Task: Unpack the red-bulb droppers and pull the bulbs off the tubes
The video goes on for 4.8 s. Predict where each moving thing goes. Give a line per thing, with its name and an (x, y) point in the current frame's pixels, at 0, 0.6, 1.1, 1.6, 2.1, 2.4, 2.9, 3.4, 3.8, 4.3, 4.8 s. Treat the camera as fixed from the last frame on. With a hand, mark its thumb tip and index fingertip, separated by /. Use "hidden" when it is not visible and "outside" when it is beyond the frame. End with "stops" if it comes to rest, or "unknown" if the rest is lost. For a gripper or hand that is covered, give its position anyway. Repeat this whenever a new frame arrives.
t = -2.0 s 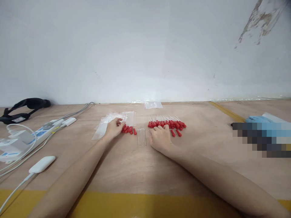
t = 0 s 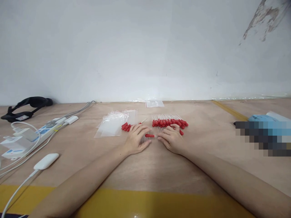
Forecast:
red rubber bulb: (150, 136) (152, 139) (151, 140) (137, 126) (126, 121) (123, 124) hidden hidden hidden hidden hidden
clear glass tube: (158, 137) (158, 139) (158, 141) (166, 132) (154, 133) (150, 135) (150, 135) hidden hidden hidden hidden
red rubber bulb: (138, 125) (138, 125) (138, 125) (138, 125) (138, 125) (138, 125) (138, 125) (141, 126) (148, 136) (150, 139) (149, 141)
clear glass tube: (144, 121) (144, 121) (144, 121) (144, 121) (144, 121) (144, 121) (145, 120) (149, 122) (156, 136) (157, 139) (158, 140)
left hand: (150, 140)/(152, 132) (153, 140)/(153, 140) (152, 140)/(152, 141) (134, 126)/(137, 125) (128, 123)/(126, 119) (128, 123)/(126, 122) (143, 124)/(137, 124) (144, 125)/(142, 125) (151, 137)/(149, 136) (152, 141)/(153, 140) (149, 140)/(149, 141)
right hand: (159, 137)/(156, 136) (158, 140)/(158, 141) (160, 141)/(159, 141) (170, 132)/(167, 130) (158, 132)/(156, 131) (150, 134)/(152, 135) (161, 131)/(160, 132) (163, 135)/(162, 128) (158, 138)/(155, 132) (157, 140)/(156, 140) (164, 139)/(159, 138)

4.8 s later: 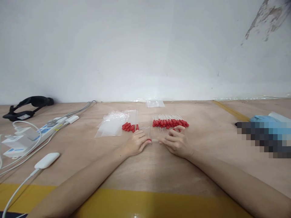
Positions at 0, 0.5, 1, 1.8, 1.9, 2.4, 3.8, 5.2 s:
red rubber bulb: (150, 141) (126, 120) hidden hidden hidden hidden hidden hidden
clear glass tube: (159, 140) (157, 129) (151, 135) hidden hidden hidden hidden hidden
red rubber bulb: hidden hidden (155, 123) (155, 124) (155, 124) (157, 130) hidden hidden
left hand: (149, 140)/(149, 141) (127, 120)/(127, 118) (144, 136)/(143, 129) (152, 141)/(154, 134) (152, 140)/(153, 133) (149, 133)/(151, 126) (144, 135)/(146, 134) (164, 128)/(163, 123)
right hand: (165, 139)/(160, 139) (161, 132)/(158, 129) (149, 136)/(152, 134) (157, 123)/(158, 123) (157, 123)/(157, 123) (161, 130)/(157, 127) (171, 129)/(170, 127) (181, 128)/(181, 131)

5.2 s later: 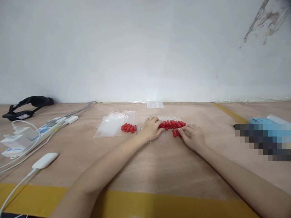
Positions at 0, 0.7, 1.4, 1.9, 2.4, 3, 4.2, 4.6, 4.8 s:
red rubber bulb: (160, 125) (149, 134) (153, 145) (152, 146) (134, 129) (121, 121) hidden hidden hidden
clear glass tube: hidden (158, 128) (158, 146) (159, 148) (163, 138) (154, 135) hidden hidden hidden
red rubber bulb: hidden hidden hidden hidden hidden hidden (152, 123) (142, 127) (150, 136)
left hand: (163, 129)/(162, 124) (146, 137)/(149, 136) (154, 147)/(155, 145) (154, 148)/(155, 147) (134, 131)/(135, 128) (122, 120)/(122, 119) (155, 125)/(154, 123) (145, 128)/(145, 126) (147, 137)/(148, 133)
right hand: (180, 129)/(180, 132) (174, 133)/(173, 125) (159, 147)/(159, 149) (159, 149)/(160, 150) (168, 140)/(164, 138) (156, 132)/(155, 133) (163, 149)/(163, 135) (166, 136)/(166, 129) (164, 138)/(163, 127)

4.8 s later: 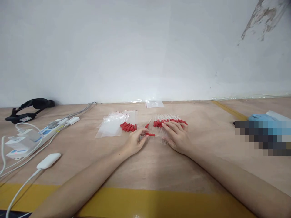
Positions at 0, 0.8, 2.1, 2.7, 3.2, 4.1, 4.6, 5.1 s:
red rubber bulb: (150, 134) (152, 143) (121, 120) hidden hidden hidden hidden hidden
clear glass tube: (160, 137) (159, 143) (152, 135) hidden hidden hidden hidden hidden
red rubber bulb: (147, 126) (147, 126) (147, 126) (147, 122) (151, 137) (151, 142) (144, 133) (120, 117)
clear glass tube: (151, 119) (151, 119) (151, 119) (154, 117) (159, 138) (158, 142) (164, 132) (153, 133)
left hand: (147, 136)/(149, 132) (153, 144)/(154, 144) (125, 119)/(125, 119) (148, 123)/(145, 125) (151, 138)/(149, 136) (153, 142)/(152, 142) (144, 133)/(145, 133) (124, 117)/(122, 117)
right hand: (164, 136)/(163, 125) (163, 144)/(161, 144) (150, 137)/(154, 135) (164, 131)/(163, 130) (161, 139)/(158, 136) (161, 143)/(159, 142) (167, 133)/(163, 132) (155, 130)/(154, 131)

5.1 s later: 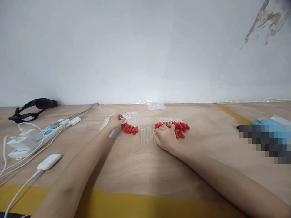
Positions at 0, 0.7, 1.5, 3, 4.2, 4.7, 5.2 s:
red rubber bulb: hidden (157, 126) (151, 133) (146, 143) hidden hidden hidden
clear glass tube: hidden hidden (161, 130) (167, 141) (156, 137) hidden hidden
red rubber bulb: hidden hidden hidden hidden (156, 127) (157, 127) (148, 133)
left hand: (125, 119)/(123, 119) (153, 122)/(151, 123) (151, 135)/(148, 135) (148, 143)/(148, 144) (149, 124)/(147, 124) (155, 125)/(152, 124) (147, 133)/(147, 133)
right hand: (157, 133)/(155, 134) (151, 149)/(152, 135) (167, 138)/(167, 126) (172, 142)/(166, 141) (154, 139)/(157, 135) (168, 137)/(169, 138) (167, 139)/(169, 125)

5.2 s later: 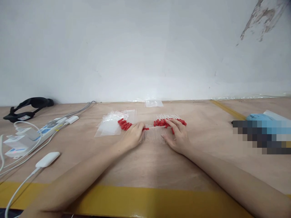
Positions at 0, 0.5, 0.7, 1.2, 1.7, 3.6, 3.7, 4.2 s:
red rubber bulb: (145, 129) (148, 136) (150, 138) (151, 140) (149, 141) hidden hidden hidden
clear glass tube: (156, 127) (156, 136) (156, 138) (157, 141) (159, 141) hidden hidden hidden
red-bulb glass dropper: hidden hidden hidden hidden (155, 122) (156, 122) (153, 118) (153, 136)
left hand: (145, 130)/(145, 129) (147, 137)/(148, 135) (151, 138)/(151, 136) (152, 140)/(149, 142) (149, 140)/(146, 143) (156, 121)/(154, 121) (154, 119)/(151, 121) (147, 138)/(148, 138)
right hand: (164, 135)/(166, 122) (159, 137)/(157, 136) (159, 138)/(157, 138) (159, 140)/(158, 140) (169, 138)/(163, 138) (166, 134)/(166, 135) (167, 133)/(166, 134) (161, 137)/(158, 132)

